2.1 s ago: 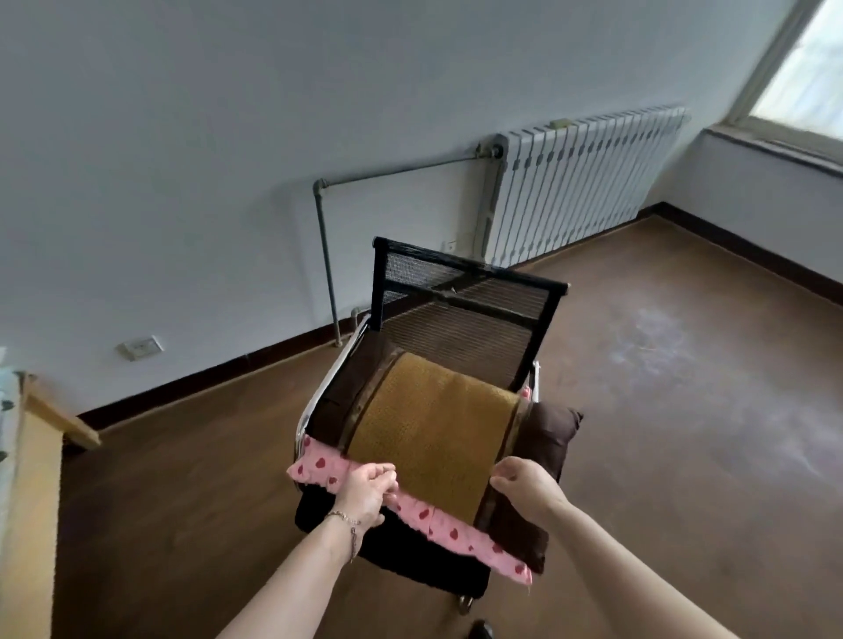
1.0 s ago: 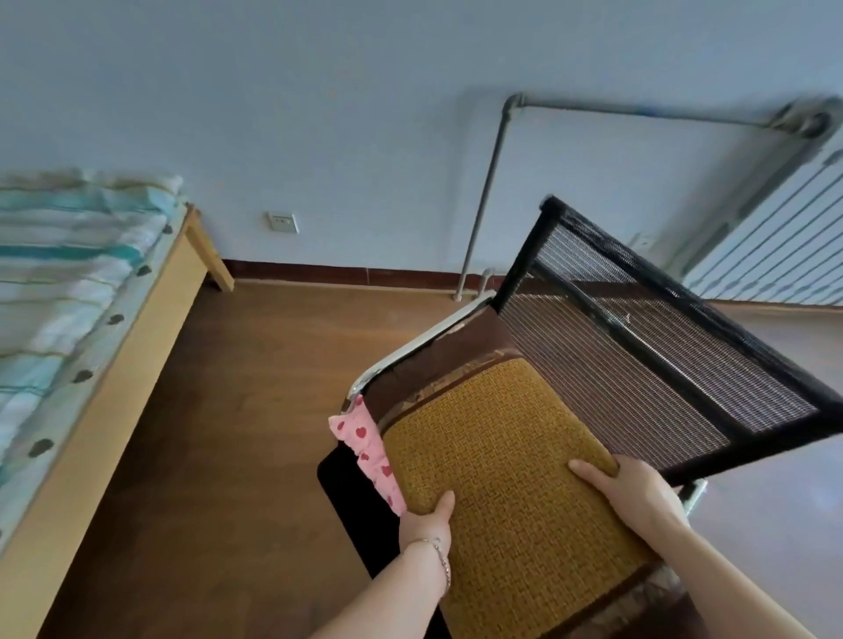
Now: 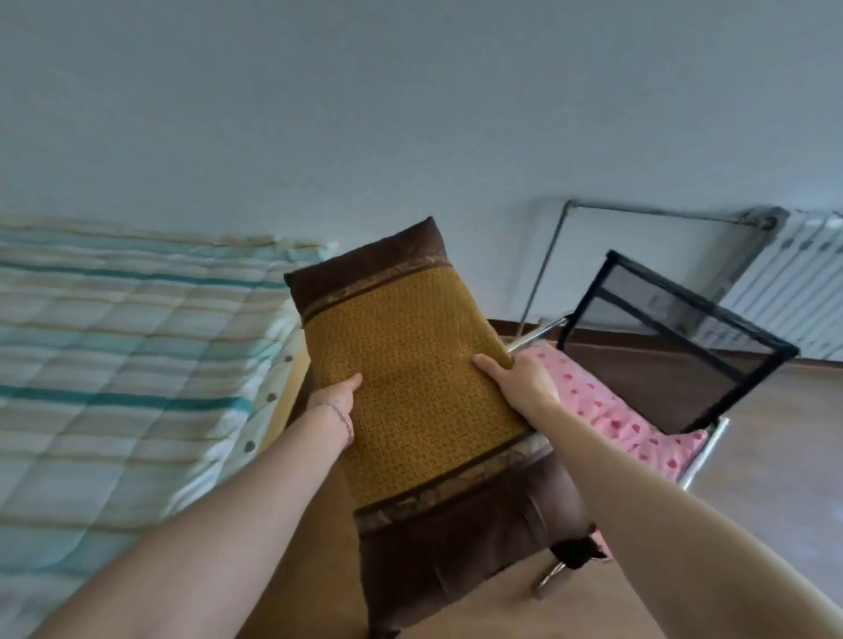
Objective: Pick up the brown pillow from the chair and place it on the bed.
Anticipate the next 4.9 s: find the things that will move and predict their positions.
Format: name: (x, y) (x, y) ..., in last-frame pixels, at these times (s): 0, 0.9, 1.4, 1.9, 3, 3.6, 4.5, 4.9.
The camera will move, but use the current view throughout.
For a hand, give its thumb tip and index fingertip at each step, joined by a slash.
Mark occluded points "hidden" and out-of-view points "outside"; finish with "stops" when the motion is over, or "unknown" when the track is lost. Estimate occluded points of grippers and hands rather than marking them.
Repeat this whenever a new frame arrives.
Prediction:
brown pillow with woven tan band: (415, 389) outside outside outside outside outside outside outside
left hand: (368, 374)/(350, 392) outside outside outside outside outside outside outside
right hand: (472, 352)/(493, 381) outside outside outside outside outside outside outside

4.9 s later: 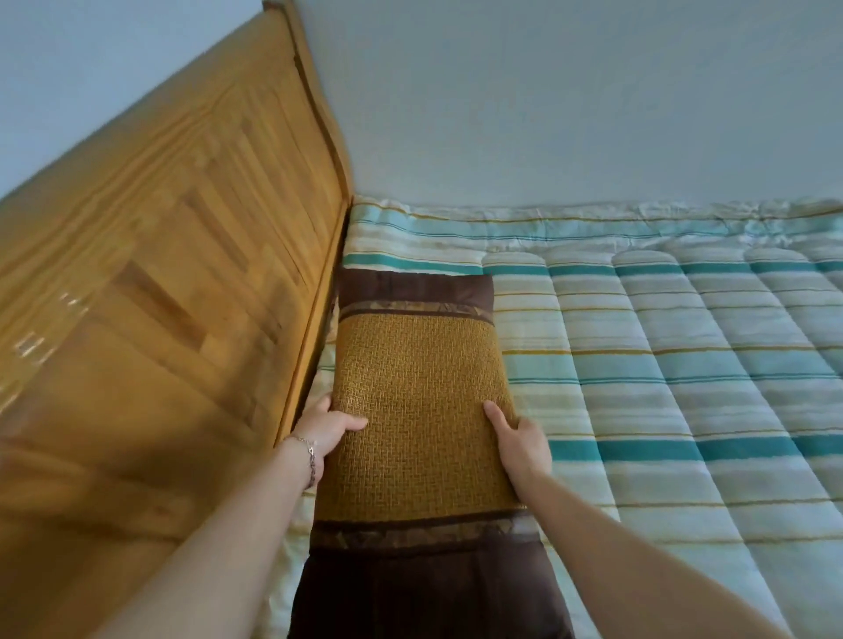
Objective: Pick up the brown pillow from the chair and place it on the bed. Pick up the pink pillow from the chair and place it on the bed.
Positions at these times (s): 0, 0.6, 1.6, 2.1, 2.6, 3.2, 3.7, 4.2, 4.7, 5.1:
brown pillow with woven tan band: (419, 415) (394, 383) (379, 272) (376, 290) (385, 289) (385, 289) (385, 289) hidden hidden hidden
left hand: (367, 424)/(360, 399) (355, 383)/(344, 365) (339, 317)/(317, 300) (359, 364)/(349, 344) (402, 395)/(395, 381) (582, 554)/(582, 550) outside unknown
right hand: (487, 400)/(494, 432) (446, 371)/(450, 397) (418, 308)/(430, 305) (391, 369)/(394, 333) (426, 428)/(429, 422) (633, 571)/(625, 568) outside unknown

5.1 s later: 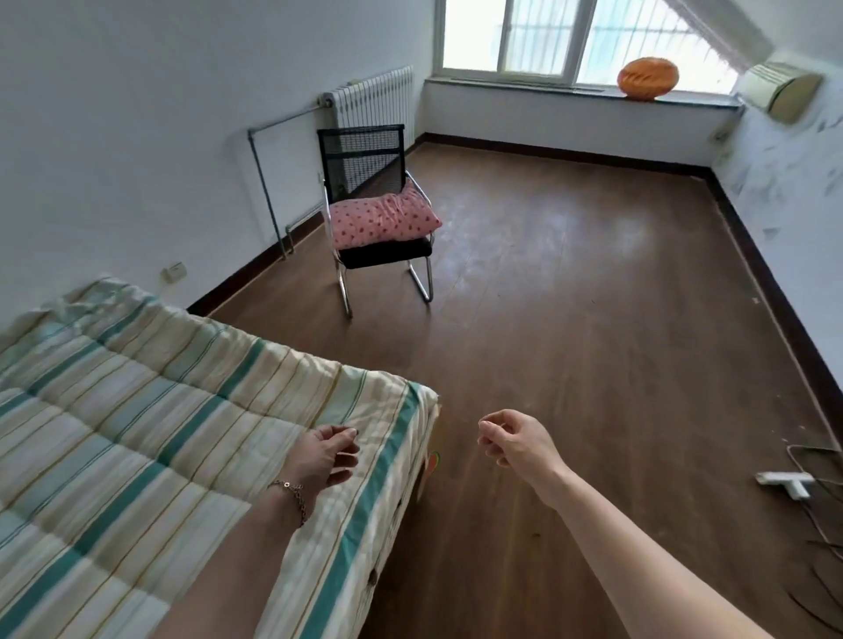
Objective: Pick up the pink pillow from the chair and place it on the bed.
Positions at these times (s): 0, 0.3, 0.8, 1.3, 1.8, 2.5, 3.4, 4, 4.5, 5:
pink pillow with red hearts: (382, 219) (382, 219) (382, 219) (382, 219) (382, 219) (382, 219) (382, 213) (388, 179) (396, 145) (412, 166)
left hand: (355, 434)/(357, 439) (420, 331)/(421, 330) (435, 238)/(438, 236) (408, 173)/(410, 175) (396, 158)/(397, 158) (379, 178)/(379, 179) (377, 209)/(367, 225) (373, 181)/(373, 185) (371, 143)/(367, 148) (387, 150)/(377, 154)
right hand: (481, 424)/(479, 429) (491, 327)/(491, 326) (481, 232)/(479, 235) (451, 169)/(448, 170) (415, 151)/(413, 155) (391, 162)/(390, 165) (376, 194)/(379, 203) (377, 159)/(376, 163) (387, 122)/(391, 126) (402, 135)/(399, 141)

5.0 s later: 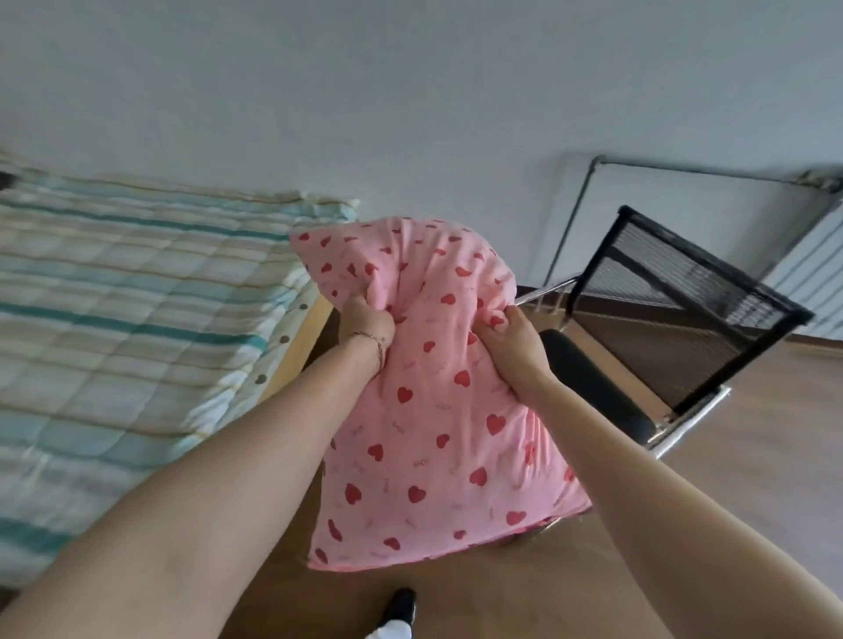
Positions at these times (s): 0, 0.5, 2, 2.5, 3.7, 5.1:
pink pillow with red hearts: (435, 382) (228, 498) outside outside outside outside
left hand: (372, 310)/(371, 299) (103, 444)/(116, 396) outside outside outside outside
right hand: (474, 315)/(485, 321) (278, 368)/(275, 407) outside outside outside outside

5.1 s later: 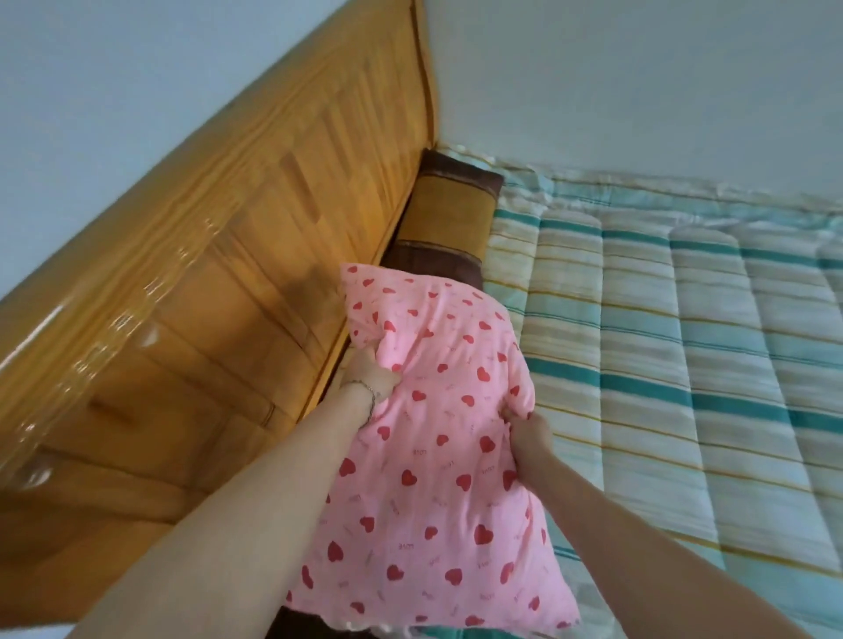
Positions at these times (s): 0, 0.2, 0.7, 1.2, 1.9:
pink pillow with red hearts: (437, 435) (417, 411) (401, 388) stops
left hand: (402, 370)/(387, 343) (386, 357)/(371, 328) (390, 378)/(348, 347) (395, 430)/(374, 369) (400, 433)/(395, 393)
right hand: (505, 405)/(499, 419) (481, 389)/(475, 404) (416, 397)/(457, 384) (396, 415)/(441, 397) (396, 432)/(401, 399)

